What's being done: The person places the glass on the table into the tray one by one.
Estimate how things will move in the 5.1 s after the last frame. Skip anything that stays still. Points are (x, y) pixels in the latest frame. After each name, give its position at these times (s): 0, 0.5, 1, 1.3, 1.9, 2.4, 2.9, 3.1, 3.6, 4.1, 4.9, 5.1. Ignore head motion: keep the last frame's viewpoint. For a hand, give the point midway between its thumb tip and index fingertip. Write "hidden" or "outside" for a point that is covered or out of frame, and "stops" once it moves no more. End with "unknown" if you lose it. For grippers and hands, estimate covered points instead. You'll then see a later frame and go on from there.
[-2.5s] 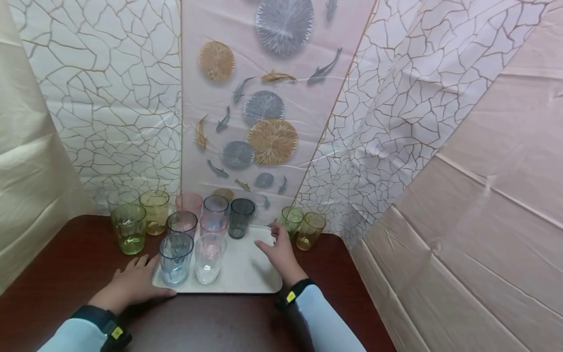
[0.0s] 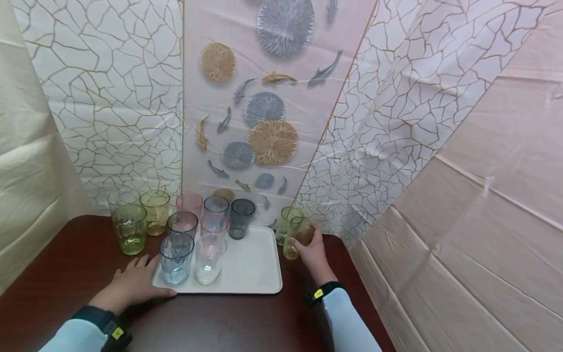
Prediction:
amber yellow glass: (298, 238) (260, 233) (242, 235) stops
green glass: (287, 223) (287, 223) (287, 223) (287, 223) (287, 223) (287, 223) (287, 226) (288, 225) (288, 227) (284, 234) (247, 257) (241, 260)
right hand: (307, 230) (270, 225) (252, 227) (249, 229) (254, 233) (294, 230) (297, 216) (297, 216) (298, 218) (293, 226) (257, 249) (251, 251)

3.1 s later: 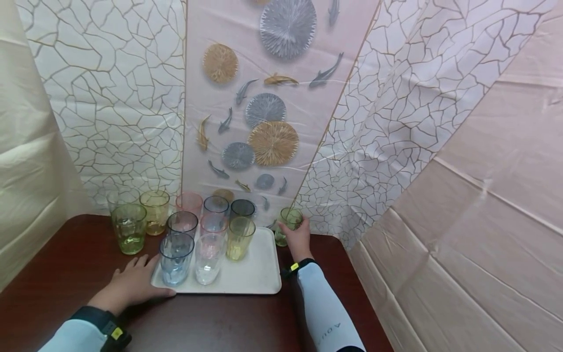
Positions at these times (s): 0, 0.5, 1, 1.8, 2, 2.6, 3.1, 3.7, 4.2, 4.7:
green glass: (288, 226) (288, 227) (284, 234) (248, 257) (242, 260) stops
green glass: (130, 229) (130, 229) (130, 229) (130, 229) (130, 229) (130, 229) (130, 229) (130, 229) (130, 228) (118, 246)
right hand: (296, 217) (297, 218) (293, 226) (257, 249) (251, 251) (247, 252) (247, 252) (262, 266) (264, 270) (267, 268)

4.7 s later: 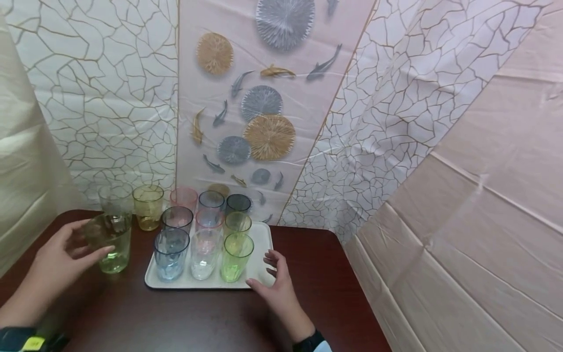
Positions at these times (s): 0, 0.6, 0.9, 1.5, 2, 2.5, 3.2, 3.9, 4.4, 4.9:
green glass: (111, 242) (188, 292) (211, 298) (245, 291) (275, 244) (268, 217) stops
left hand: (111, 233) (191, 282) (213, 290) (190, 289) (157, 275) (157, 266) (154, 267) (154, 265) (151, 264) (140, 260)
right hand: (263, 264) (226, 287) (221, 294) (254, 284) (283, 237) (275, 210) (271, 210) (277, 215) (280, 254) (281, 273)

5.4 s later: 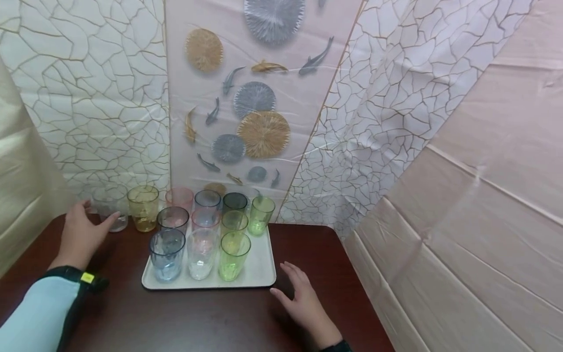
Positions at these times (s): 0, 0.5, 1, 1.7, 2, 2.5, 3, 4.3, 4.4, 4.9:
clear glass: (112, 208) (112, 208) (106, 209) (121, 254) (176, 279) (217, 297) (223, 301) (270, 230) (268, 230) (262, 234)
left hand: (109, 207) (113, 199) (107, 202) (124, 246) (179, 272) (221, 291) (217, 293) (134, 275) stops
right hand: (282, 274) (283, 276) (286, 272) (276, 273) (254, 279) (228, 294) (232, 298) (277, 222) (274, 223) (267, 229)

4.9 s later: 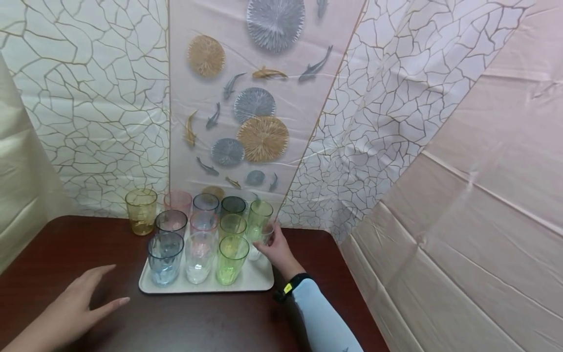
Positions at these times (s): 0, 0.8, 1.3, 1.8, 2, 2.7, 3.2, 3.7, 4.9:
amber yellow glass: (142, 212) (142, 212) (142, 212) (142, 212) (142, 212) (142, 212) (139, 214) (117, 237) (209, 301)
left hand: (131, 281) (132, 280) (132, 280) (129, 279) (119, 255) (142, 202) (139, 205) (120, 229) (213, 296)
right hand: (266, 232) (272, 235) (278, 260) (279, 279) (279, 280) (280, 283) (281, 283) (283, 281) (222, 300)

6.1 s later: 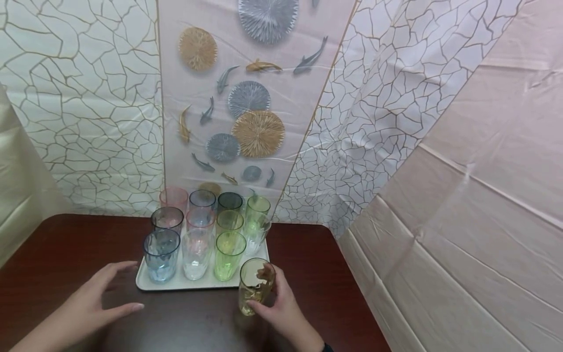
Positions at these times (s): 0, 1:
amber yellow glass: (254, 286) (257, 257)
right hand: (262, 281) (266, 252)

